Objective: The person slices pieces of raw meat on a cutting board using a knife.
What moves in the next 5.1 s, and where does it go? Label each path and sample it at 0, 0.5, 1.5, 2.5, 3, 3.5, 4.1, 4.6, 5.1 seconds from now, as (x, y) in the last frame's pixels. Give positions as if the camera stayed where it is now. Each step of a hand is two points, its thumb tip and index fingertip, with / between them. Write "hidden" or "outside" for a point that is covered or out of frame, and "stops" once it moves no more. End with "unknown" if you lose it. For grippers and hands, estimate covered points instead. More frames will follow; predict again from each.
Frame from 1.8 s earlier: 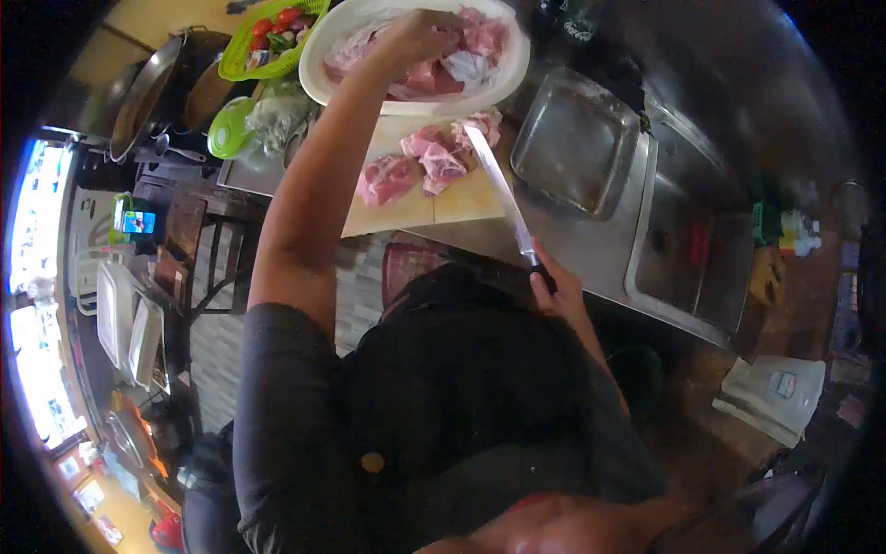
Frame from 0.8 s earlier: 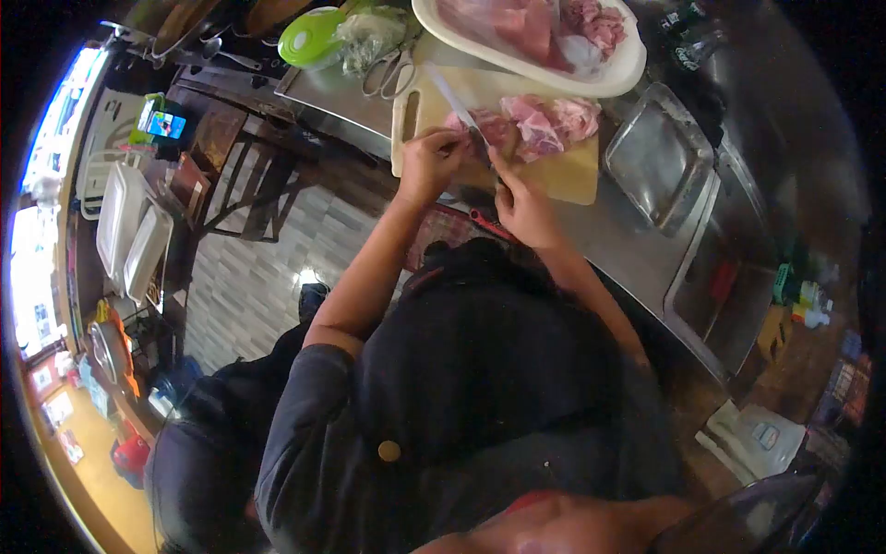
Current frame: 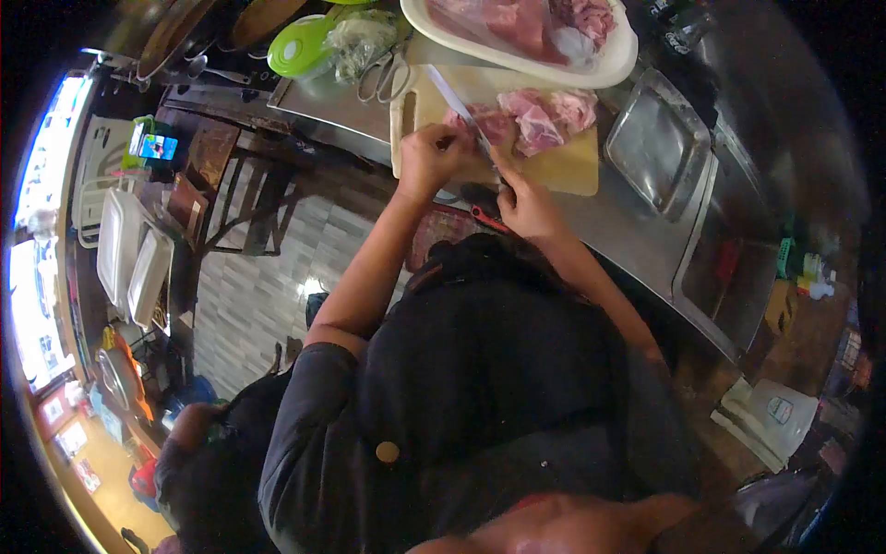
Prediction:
long knife with black handle: (476, 133) (507, 183) (501, 177) (514, 196) (477, 158) (515, 208) (507, 154) (495, 192) (488, 193)
small slice of raw meat: hidden hidden hidden (462, 151) (455, 148) (434, 144) (455, 138) (444, 152) (445, 152)
left hand: (461, 142)/(458, 135) (469, 149)/(464, 141) (463, 143)/(459, 137) (453, 138)/(437, 116) (453, 135)/(433, 115) (429, 141)/(410, 121) (450, 139)/(451, 115) (443, 165)/(445, 158) (442, 163)/(445, 153)
right hand: (504, 196)/(498, 149) (540, 245)/(531, 204) (534, 237)/(525, 199) (552, 259)/(541, 217) (510, 215)/(503, 176) (562, 280)/(555, 238) (544, 211)/(537, 175) (535, 245)/(525, 211) (526, 240)/(513, 209)

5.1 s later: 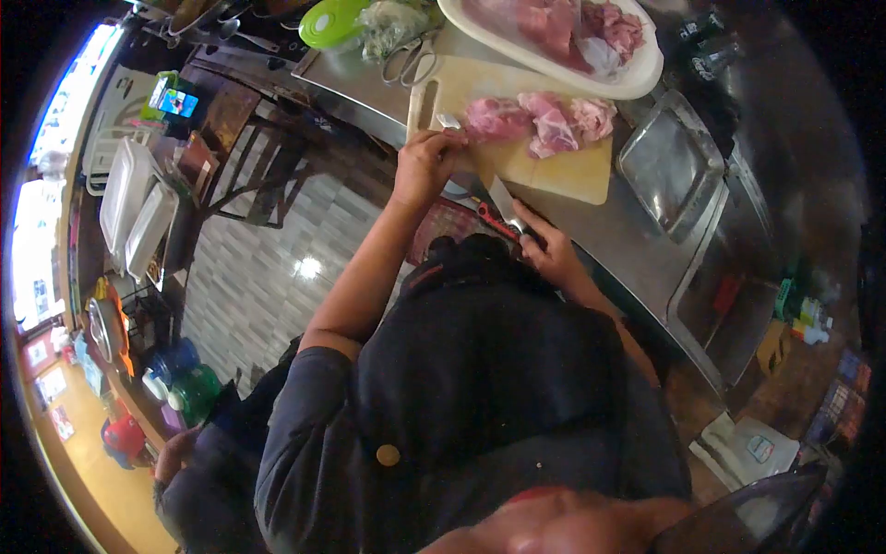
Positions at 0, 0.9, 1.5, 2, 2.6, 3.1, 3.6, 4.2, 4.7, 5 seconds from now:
long knife with black handle: (496, 187) (519, 195) (507, 188) (567, 202) (587, 205) (593, 211) (533, 169) (509, 131) (501, 125) (504, 137)
small slice of raw meat: (458, 140) (465, 142) (464, 138) (455, 138) (474, 91) (616, 2) hidden hidden hidden hidden
left hand: (454, 151)/(459, 141) (466, 152)/(466, 143) (460, 146)/(462, 138) (449, 137)/(450, 130) (482, 93)/(480, 88) (635, 7)/outside (491, 129)/(488, 118) (488, 127)/(487, 121) (484, 120)/(479, 114) (483, 123)/(478, 116)
right hand: (527, 238)/(518, 206) (550, 253)/(544, 217) (540, 238)/(534, 205) (598, 276)/(597, 236) (598, 277)/(608, 242) (600, 286)/(606, 254) (560, 234)/(556, 200) (533, 190)/(528, 154) (523, 185)/(519, 150) (529, 196)/(523, 158)

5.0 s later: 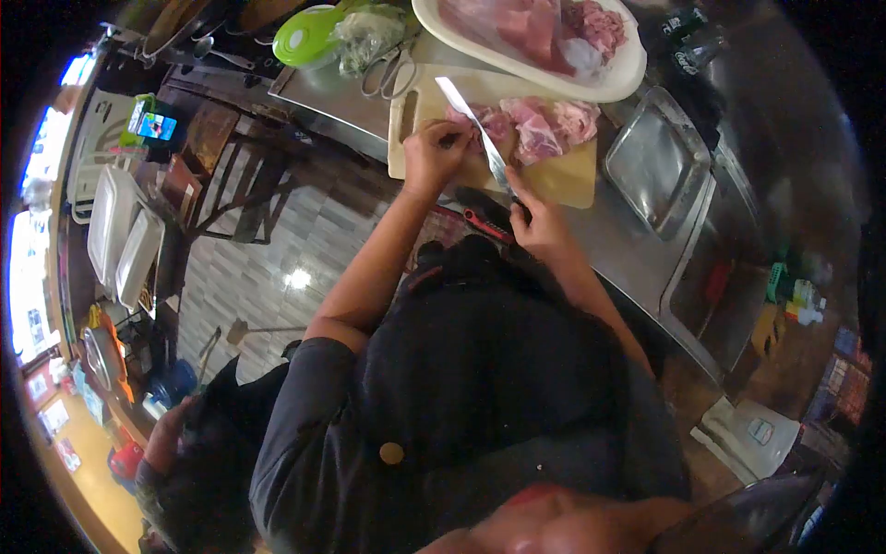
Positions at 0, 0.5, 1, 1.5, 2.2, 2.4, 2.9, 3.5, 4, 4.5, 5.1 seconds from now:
long knife with black handle: (489, 148) (494, 153) (491, 160) (517, 209) (488, 176) (473, 152) (534, 222) (516, 165) (487, 190) (465, 167) (515, 205)
small slice of raw meat: hidden hidden hidden hidden (456, 144) (455, 146) (434, 141) (468, 143) (442, 153) (444, 156) (443, 146)
left hand: (467, 135)/(462, 127) (467, 131)/(459, 126) (466, 132)/(460, 126) (476, 137)/(455, 112) (459, 141)/(437, 111) (456, 138)/(438, 112) (422, 133)/(406, 114) (464, 140)/(466, 111) (437, 161)/(440, 150) (442, 163)/(444, 158) (434, 149)/(435, 129)
right hand: (517, 206)/(509, 169) (521, 211)/(516, 174) (518, 215)/(510, 179) (566, 278)/(553, 242) (519, 242)/(512, 207) (502, 213)/(496, 176) (568, 278)/(563, 244) (539, 216)/(531, 179) (529, 252)/(521, 216) (502, 223)/(491, 185) (552, 272)/(547, 235)

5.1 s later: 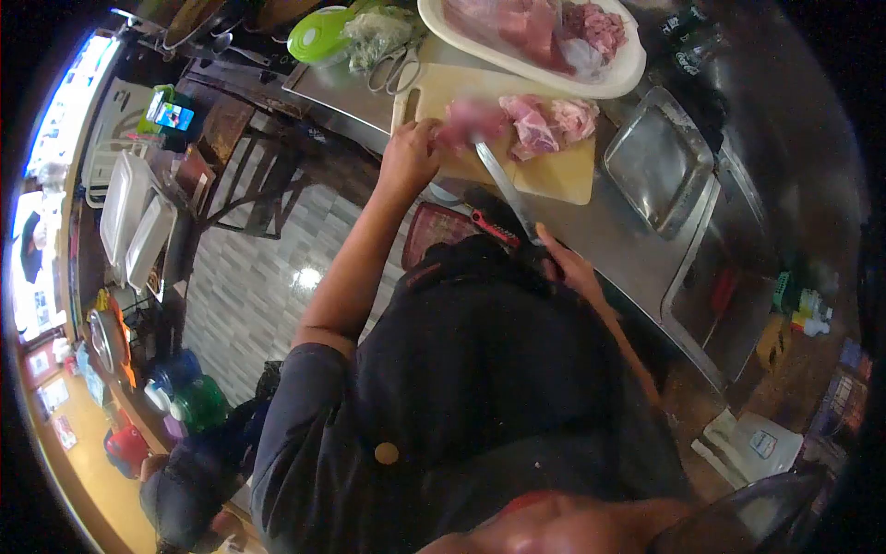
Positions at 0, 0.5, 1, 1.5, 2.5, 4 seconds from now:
long knife with black handle: (512, 198) (490, 194) (484, 189) (492, 199) (559, 185) (528, 159)
left hand: (435, 143)/(436, 124) (412, 151)/(413, 135) (437, 157)/(436, 148) (427, 148)/(430, 130) (447, 153)/(442, 141) (470, 126)/(476, 105)
right hand: (548, 266)/(542, 227) (528, 254)/(520, 219) (519, 247)/(507, 212) (531, 251)/(521, 218) (580, 257)/(582, 218) (549, 223)/(550, 188)

